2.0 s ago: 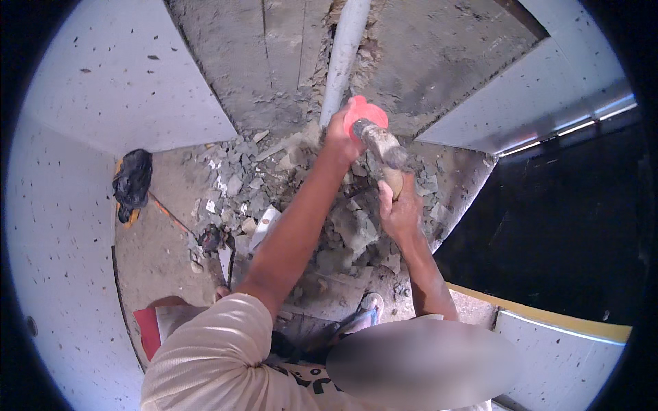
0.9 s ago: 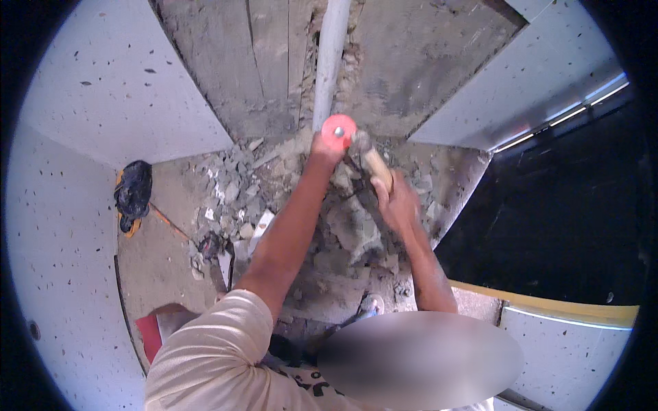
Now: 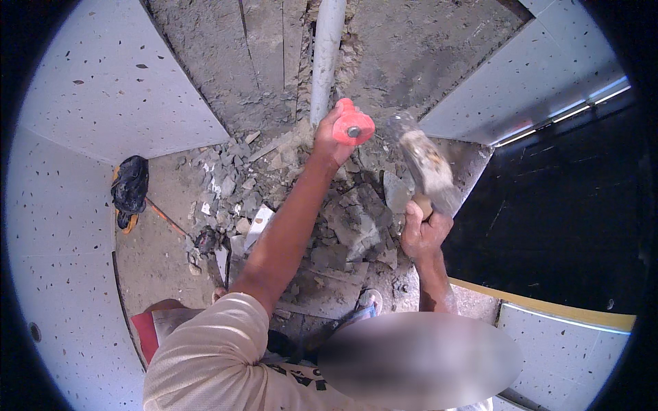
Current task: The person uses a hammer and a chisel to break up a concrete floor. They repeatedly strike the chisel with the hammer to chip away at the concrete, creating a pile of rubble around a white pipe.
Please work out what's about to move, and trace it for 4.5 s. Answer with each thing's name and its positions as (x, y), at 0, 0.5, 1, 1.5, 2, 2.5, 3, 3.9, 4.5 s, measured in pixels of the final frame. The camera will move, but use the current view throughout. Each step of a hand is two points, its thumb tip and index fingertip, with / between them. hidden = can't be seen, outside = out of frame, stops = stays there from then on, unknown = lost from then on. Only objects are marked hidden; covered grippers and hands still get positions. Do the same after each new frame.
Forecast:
chisel with red hand guard: (351, 123) (346, 118) (353, 114) (357, 111) (360, 109) (376, 100) (337, 142) (295, 128) (302, 128)
wooden-handled hammer: (425, 185) (401, 178) (415, 179) (426, 177) (442, 179) (427, 178) (414, 197) (360, 185) (309, 181)
left hand: (338, 104)/(349, 103) (334, 100)/(346, 102) (339, 96)/(353, 98) (339, 96)/(352, 95) (340, 94)/(353, 92) (370, 92)/(378, 97) (333, 127)/(340, 131) (300, 114)/(305, 119) (301, 109)/(308, 116)
right hand: (404, 203)/(422, 189) (383, 192)/(401, 178) (387, 194)/(405, 180) (396, 190)/(406, 176) (402, 179)/(408, 173) (418, 189)/(418, 194) (406, 209)/(408, 211) (357, 208)/(371, 191) (309, 195)/(327, 182)

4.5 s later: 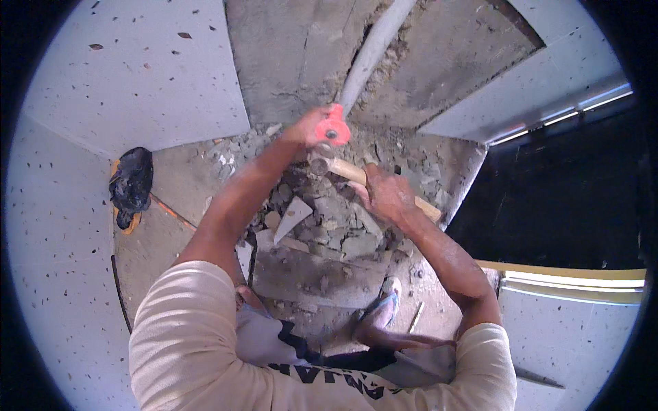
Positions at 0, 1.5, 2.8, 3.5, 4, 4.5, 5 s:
chisel with red hand guard: (333, 123) (332, 117) (334, 128) (334, 128) (332, 135) (331, 137) (331, 126)
wooden-handled hammer: (355, 174) (353, 156) (356, 183) (351, 172) (361, 177) (370, 187) (357, 167)
left hand: (334, 105)/(340, 112) (333, 106)/(340, 111) (338, 111)/(342, 119) (335, 112)/(340, 119) (338, 140)/(334, 148) (336, 124)/(337, 131) (336, 118)/(341, 124)
right hand: (356, 187)/(371, 175) (352, 168)/(370, 160) (359, 188)/(373, 173) (355, 184)/(369, 171) (365, 191)/(379, 184) (371, 200)/(384, 191) (358, 184)/(372, 174)

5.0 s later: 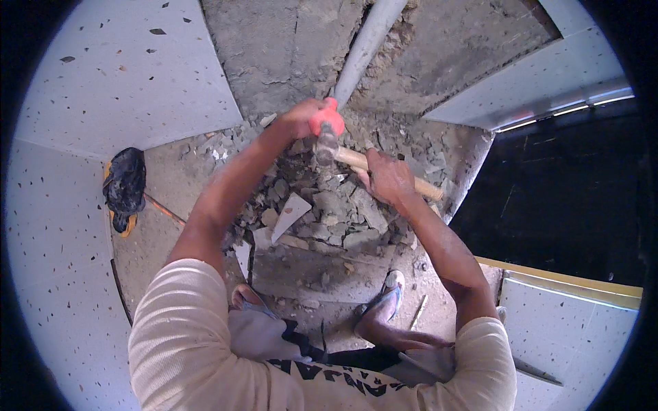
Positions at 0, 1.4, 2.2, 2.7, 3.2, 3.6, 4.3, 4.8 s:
chisel with red hand guard: (328, 114) (328, 113) (326, 116) (327, 109) (331, 114) (326, 149) (328, 110) (329, 109)
wooden-handled hammer: (357, 160) (406, 208) (391, 200) (380, 157) (357, 161) (386, 176) (363, 167) (354, 165)
left hand: (333, 106)/(339, 111) (334, 93)/(335, 106) (330, 100)/(330, 109) (338, 92)/(342, 100) (339, 110)/(329, 116) (329, 143)/(327, 149) (335, 95)/(339, 104) (334, 97)/(338, 103)
right hand: (357, 179)/(373, 167) (409, 223)/(419, 223) (394, 215)/(404, 212) (374, 173)/(387, 166) (357, 177)/(374, 168) (383, 190)/(395, 187) (368, 185)/(382, 175) (353, 175)/(369, 164)

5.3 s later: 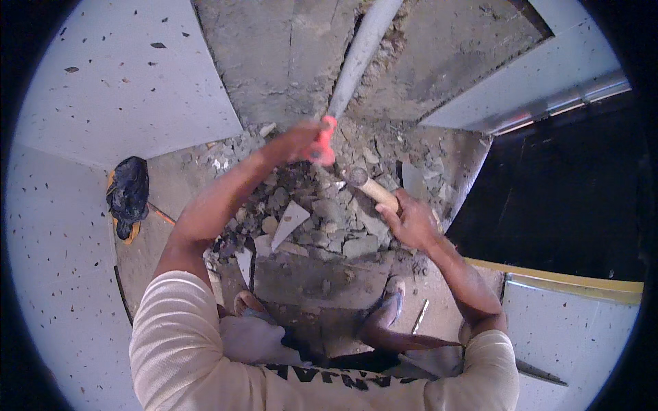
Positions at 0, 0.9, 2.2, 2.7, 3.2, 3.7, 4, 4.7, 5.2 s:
chisel with red hand guard: (325, 137) (320, 119) (344, 78) (379, 141) (418, 80) (434, 77) (436, 77) (431, 69) (423, 72)
wooden-handled hammer: (378, 194) (360, 182) (390, 138) (458, 172) (507, 159) (559, 233) (469, 151) (540, 183) (493, 218)
left hand: (330, 128)/(329, 136) (320, 104)/(326, 110) (346, 60)/(353, 70) (382, 135)/(382, 142) (417, 61)/(423, 69) (431, 54)/(436, 59) (434, 55)/(442, 61) (423, 47)/(429, 49) (416, 46)/(425, 51)
right hand: (380, 209)/(395, 203) (365, 194)/(379, 185) (393, 162)/(408, 155) (453, 197)/(458, 185) (499, 181)/(493, 168) (520, 225)/(524, 198) (460, 174)/(473, 161) (517, 200)/(515, 185) (447, 180)/(456, 173)

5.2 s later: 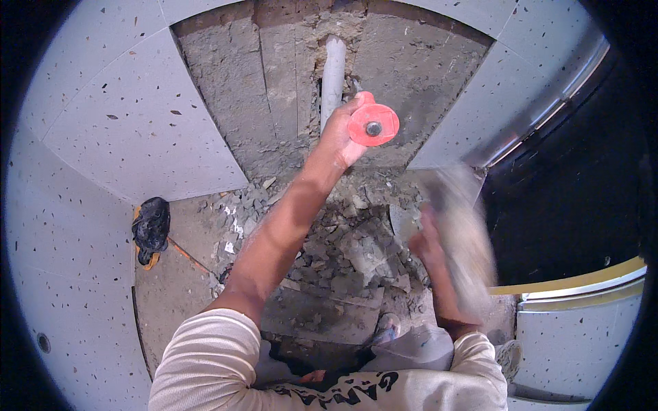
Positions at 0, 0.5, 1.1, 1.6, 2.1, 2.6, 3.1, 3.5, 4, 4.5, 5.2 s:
chisel with red hand guard: (369, 117) (382, 108) (374, 108) (382, 103) (372, 122) (370, 122) (379, 114) (378, 122) (369, 128) (360, 124) (375, 114)
wooden-handled hammer: (456, 236) (468, 221) (416, 153) (462, 188) (440, 167) (453, 204) (444, 183) (448, 166) (462, 179) (415, 174) (461, 179)
left hand: (359, 96)/(368, 99) (365, 88)/(376, 91) (366, 90)/(376, 91) (363, 86)/(377, 86) (364, 104)/(371, 106) (358, 99)/(367, 104) (362, 93)/(371, 96) (370, 109)/(379, 115) (357, 108)/(365, 112) (351, 108)/(361, 111) (367, 94)/(378, 98)
right hand: (405, 207)/(413, 200) (415, 199)/(423, 190) (412, 174)/(423, 165) (423, 190)/(432, 184) (427, 184)/(432, 176) (413, 204)/(428, 187) (411, 187)/(423, 177) (436, 180)/(438, 182) (450, 192)/(449, 188) (410, 188)/(417, 182) (448, 192)/(447, 191)

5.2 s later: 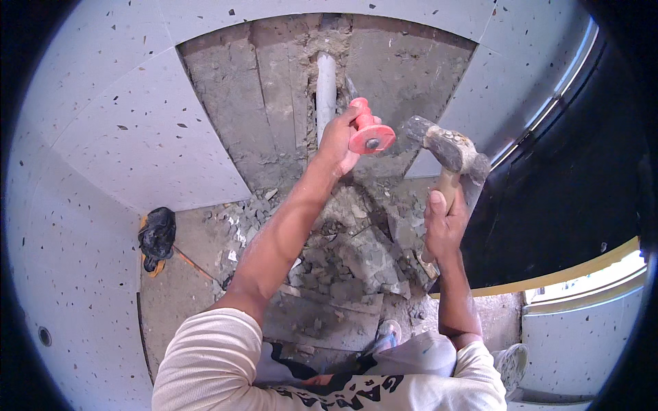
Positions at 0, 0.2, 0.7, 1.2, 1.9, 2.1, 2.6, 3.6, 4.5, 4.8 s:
chisel with red hand guard: (365, 122) (365, 117) (369, 112) (372, 108) (368, 104) (371, 102) (373, 99) (383, 124) (388, 112) (375, 114)
wooden-handled hammer: (448, 179) (473, 185) (504, 258) (496, 241) (412, 153) (475, 188) (475, 191) (463, 179) (523, 219) (428, 161)
left hand: (356, 104)/(367, 107) (354, 96)/(365, 98) (354, 90)/(361, 92) (354, 87)/(363, 88) (356, 87)/(368, 87) (352, 85)/(364, 84) (352, 83)/(367, 82) (375, 108)/(383, 115) (369, 92)/(381, 95) (360, 93)/(372, 97)
right hand: (435, 192)/(436, 191) (447, 201)/(452, 192) (443, 226)/(446, 208) (428, 217)/(443, 194) (410, 175)/(420, 167) (433, 201)/(443, 184) (428, 193)/(438, 181) (449, 189)/(451, 184) (478, 206)/(471, 199) (421, 180)/(433, 171)

